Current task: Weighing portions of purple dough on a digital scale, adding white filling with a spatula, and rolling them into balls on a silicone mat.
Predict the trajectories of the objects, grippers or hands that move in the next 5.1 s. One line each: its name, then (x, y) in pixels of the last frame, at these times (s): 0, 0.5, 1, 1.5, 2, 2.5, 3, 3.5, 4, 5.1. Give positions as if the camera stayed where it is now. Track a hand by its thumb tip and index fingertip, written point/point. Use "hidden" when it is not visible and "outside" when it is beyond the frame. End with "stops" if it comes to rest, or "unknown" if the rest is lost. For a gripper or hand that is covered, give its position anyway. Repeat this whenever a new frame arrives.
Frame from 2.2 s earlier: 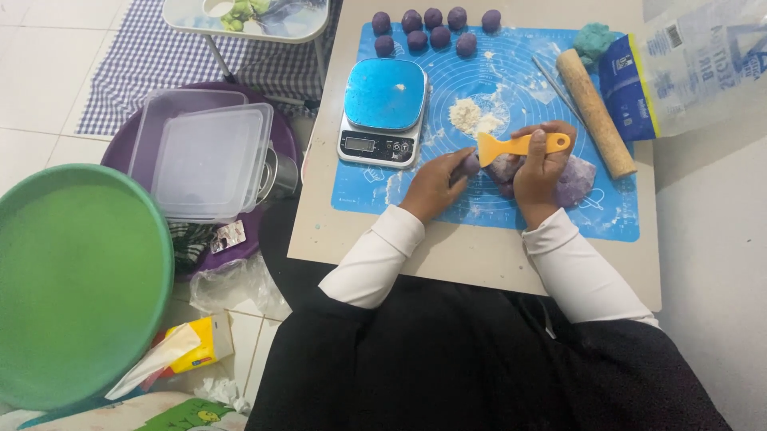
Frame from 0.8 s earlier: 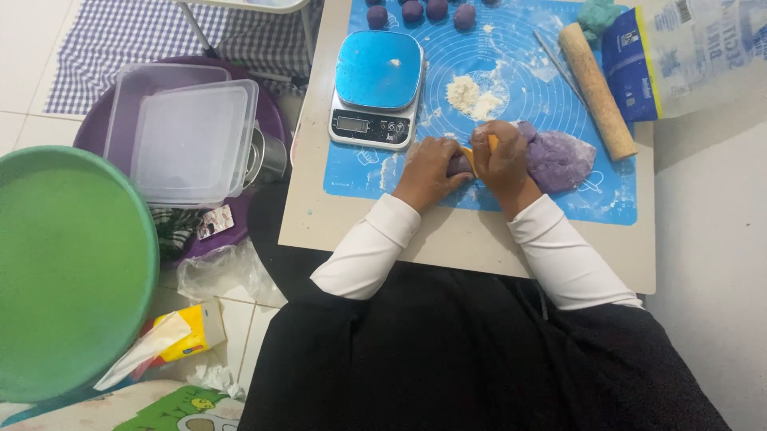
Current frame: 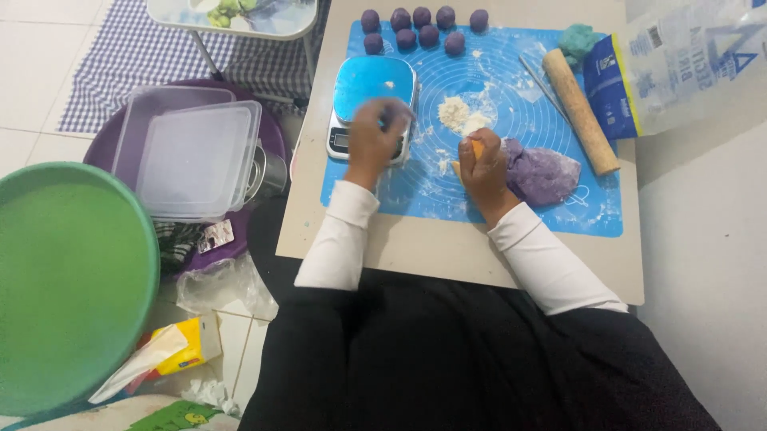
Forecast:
yellow plastic dough scraper: (471, 156) (465, 152) (459, 156) (458, 156) (463, 159) (465, 155) (487, 147) (496, 139) (480, 145) (456, 161)
small portion of purple dough: (391, 115) (359, 71) (359, 71) (359, 71) (359, 71) (374, 86) (373, 88) (372, 88) (430, 168) (392, 129)
left hand: (410, 116)/(405, 107) (346, 90)/(335, 68) (380, 152)/(332, 124) (422, 183)/(422, 179) (396, 113)/(388, 92) (383, 96)/(377, 78) (388, 90)/(362, 63) (357, 81)/(342, 63) (446, 173)/(439, 157) (412, 129)/(404, 120)
right hand: (467, 139)/(473, 136) (468, 142)/(475, 136) (465, 140)/(471, 134) (463, 140)/(470, 134) (475, 145)/(483, 140) (470, 147)/(477, 142) (515, 131)/(524, 128) (532, 120)/(541, 114) (509, 133)/(519, 126) (458, 145)/(466, 140)

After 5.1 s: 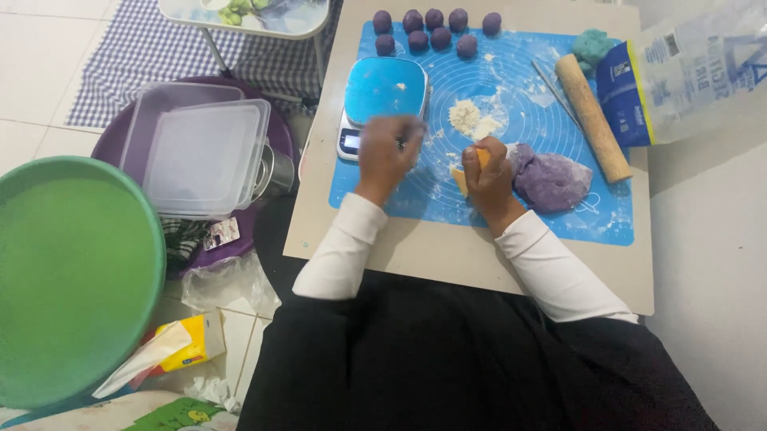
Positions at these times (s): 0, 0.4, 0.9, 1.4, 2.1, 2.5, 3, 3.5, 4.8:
yellow plastic dough scraper: (472, 166) (470, 163) (464, 166) (467, 168) (509, 156) (536, 149) stops
small portion of purple dough: (405, 132) (380, 94) (380, 94) (380, 94) (489, 145) (494, 148) (460, 141) (470, 150) (460, 155)
left hand: (425, 132)/(418, 122) (388, 87)/(370, 66) (327, 97)/(327, 86) (387, 100)/(365, 79) (490, 149)/(488, 129) (485, 167)/(485, 141) (454, 131)/(468, 129) (468, 160)/(481, 134) (454, 138)/(461, 141)
right hand: (471, 149)/(479, 144) (466, 154)/(475, 146) (464, 156)/(473, 149) (466, 159)/(475, 151) (474, 150)/(489, 119) (493, 136)/(494, 135) (465, 152)/(460, 141) (468, 149)/(477, 129) (454, 161)/(462, 134)

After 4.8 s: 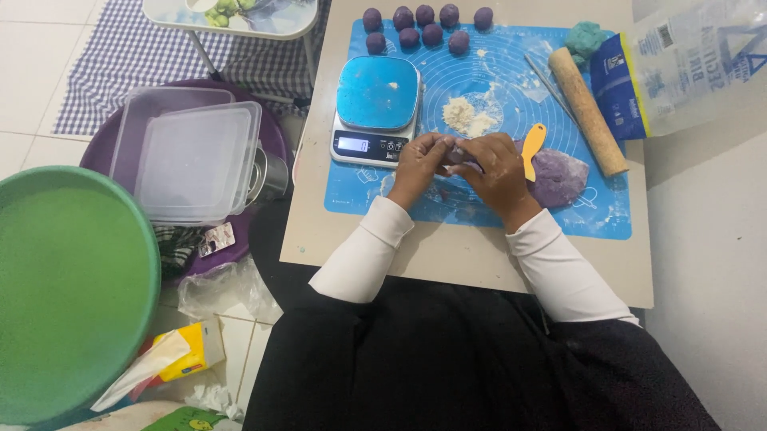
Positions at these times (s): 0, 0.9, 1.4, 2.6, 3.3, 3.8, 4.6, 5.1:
left hand: (449, 139)/(456, 142) (449, 148)/(466, 132) (453, 154)/(463, 123) (442, 155)/(464, 133) (468, 168)/(468, 134) (443, 139)/(453, 127) (441, 151)/(458, 134) (456, 167)/(437, 111)
right hand: (450, 163)/(456, 135) (452, 166)/(468, 124) (465, 150)/(469, 140) (456, 158)/(461, 143) (463, 151)/(468, 157) (454, 164)/(461, 131) (450, 159)/(451, 151) (458, 154)/(459, 149)

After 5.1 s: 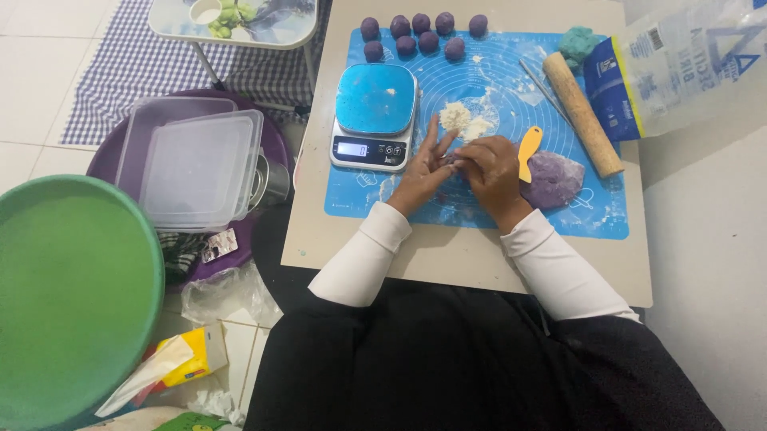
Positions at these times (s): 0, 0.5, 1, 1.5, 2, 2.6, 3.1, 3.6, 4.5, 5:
small portion of purple dough: (449, 159) (440, 153) (461, 164) (470, 120) (473, 126) (503, 102) (439, 147) (451, 146) (434, 147) (431, 150)
left hand: (452, 169)/(433, 114) (434, 150)/(449, 132) (455, 160)/(471, 149) (436, 147)/(420, 107) (439, 146)/(429, 111) (434, 145)/(441, 125) (432, 141)/(438, 127) (443, 147)/(452, 132) (430, 153)/(449, 130) (425, 146)/(438, 133)
right hand: (454, 156)/(456, 151) (444, 161)/(442, 148) (450, 162)/(458, 144) (465, 123)/(463, 104) (464, 135)/(473, 116) (497, 95)/(490, 86) (439, 145)/(438, 128) (448, 145)/(445, 134) (440, 150)/(438, 129) (426, 168)/(440, 124)

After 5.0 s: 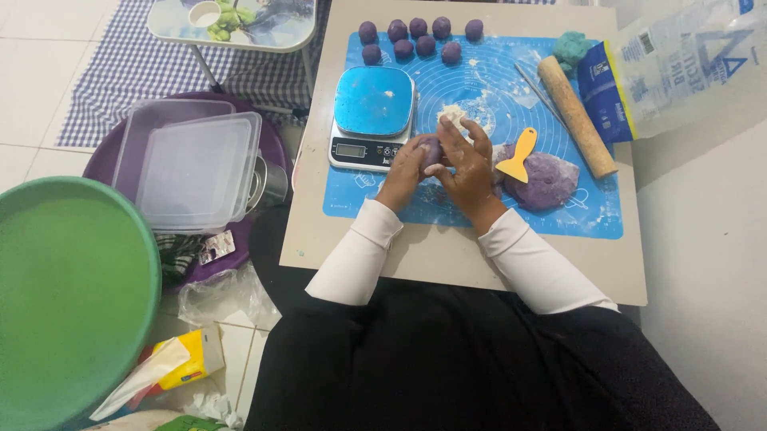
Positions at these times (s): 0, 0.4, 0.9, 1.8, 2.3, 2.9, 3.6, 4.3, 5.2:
small portion of purple dough: (429, 151) (427, 154) (428, 152) (424, 152) (407, 151) hidden hidden hidden hidden
left hand: (423, 147)/(435, 134) (418, 145)/(444, 132) (424, 144)/(440, 138) (415, 135)/(432, 140) (398, 131)/(418, 138) (418, 148)/(424, 138) (442, 159)/(440, 120) (439, 163)/(436, 136) (455, 160)/(460, 172)
right hand: (424, 169)/(437, 125) (419, 159)/(426, 142) (419, 166)/(435, 133) (422, 167)/(430, 125) (422, 164)/(419, 136) (412, 171)/(408, 143) (434, 174)/(457, 109) (424, 172)/(418, 109) (441, 141)/(442, 102)

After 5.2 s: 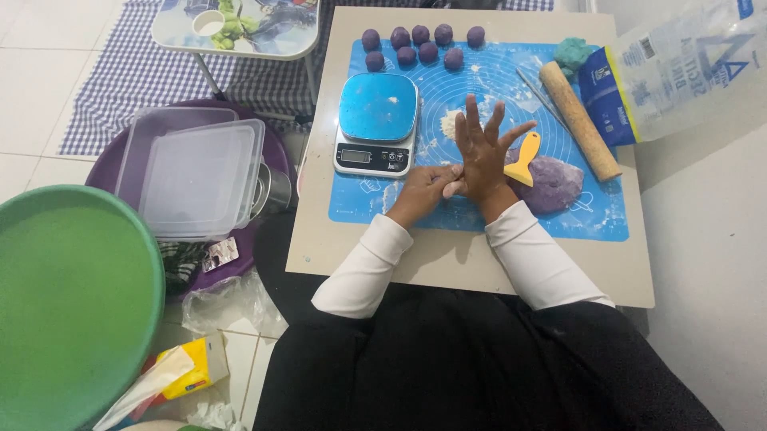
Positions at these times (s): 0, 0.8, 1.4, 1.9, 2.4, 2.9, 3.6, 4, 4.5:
small portion of purple dough: hidden hidden hidden (431, 158) (446, 152) (429, 154) (429, 154) (422, 154) (434, 154)
left hand: (458, 166)/(463, 178) (356, 145)/(406, 116) (452, 166)/(459, 162) (440, 158)/(445, 151) (440, 162)/(448, 130) (427, 154)/(433, 132) (432, 153)/(439, 145) (418, 158)/(429, 141) (432, 160)/(442, 136)
right hand: (444, 148)/(445, 109) (384, 203)/(384, 189) (439, 186)/(446, 121) (436, 158)/(443, 124) (446, 144)/(447, 139) (425, 166)/(431, 130) (438, 158)/(429, 135) (434, 161)/(426, 134) (443, 150)/(442, 140)

